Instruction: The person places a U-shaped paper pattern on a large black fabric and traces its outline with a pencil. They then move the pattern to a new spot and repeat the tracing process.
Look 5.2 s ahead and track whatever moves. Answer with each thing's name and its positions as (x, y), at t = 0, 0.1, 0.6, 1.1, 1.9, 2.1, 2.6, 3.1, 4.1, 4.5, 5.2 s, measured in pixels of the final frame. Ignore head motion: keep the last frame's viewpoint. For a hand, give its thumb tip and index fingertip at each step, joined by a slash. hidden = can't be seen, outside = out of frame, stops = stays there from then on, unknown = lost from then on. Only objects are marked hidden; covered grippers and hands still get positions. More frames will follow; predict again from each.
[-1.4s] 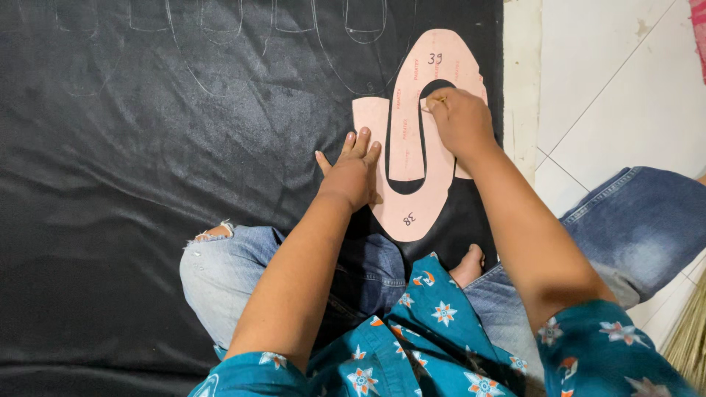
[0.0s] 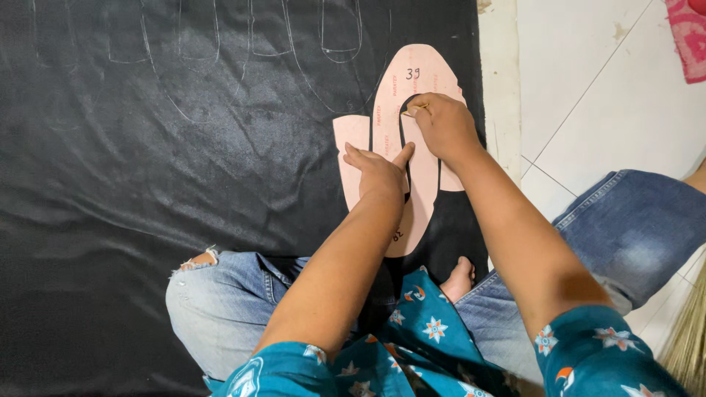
small yellowish pencil: (415, 110) (417, 111) (422, 108) (446, 107) (443, 127) (444, 179) (439, 202) (441, 192) (435, 221) (426, 239) (407, 253)
left hand: (385, 190)/(410, 140) (384, 191)/(409, 140) (372, 200)/(408, 144) (378, 193)/(407, 145) (383, 187)/(409, 144) (380, 188)/(409, 144) (379, 188)/(404, 147) (397, 215)/(403, 151) (409, 219)/(373, 173) (383, 218)/(372, 171) (378, 236)/(368, 190)
right hand: (415, 109)/(414, 106) (415, 108)/(415, 106) (428, 108)/(423, 107) (448, 105)/(445, 105) (448, 127)/(446, 127) (447, 176)/(446, 174) (442, 202)/(441, 199) (444, 189)/(444, 188) (437, 226)/(433, 222) (426, 243)/(422, 239) (410, 260)/(407, 254)

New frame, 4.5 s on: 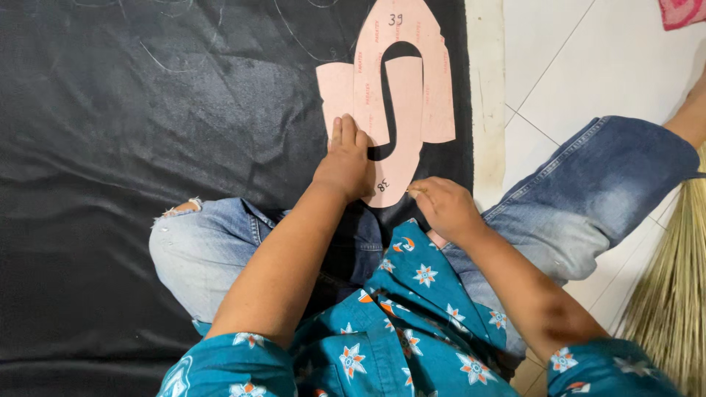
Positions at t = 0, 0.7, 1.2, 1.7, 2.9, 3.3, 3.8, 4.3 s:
small yellowish pencil: (414, 191) (395, 205) (376, 210) (365, 198) (348, 154) (338, 142) (334, 134) hidden
left hand: (370, 175)/(359, 126) (366, 192)/(355, 146) (351, 177)/(354, 142) (347, 144)/(349, 120) (396, 183)/(384, 167) (386, 196)/(381, 180) (383, 188)/(374, 174) (370, 175)/(356, 150)
right hand: (414, 195)/(410, 191) (398, 212)/(395, 206) (382, 214)/(375, 207) (365, 200)/(363, 196) (348, 159)/(346, 159) (336, 148)/(338, 149) (335, 139)/(332, 138) (425, 122)/(431, 105)

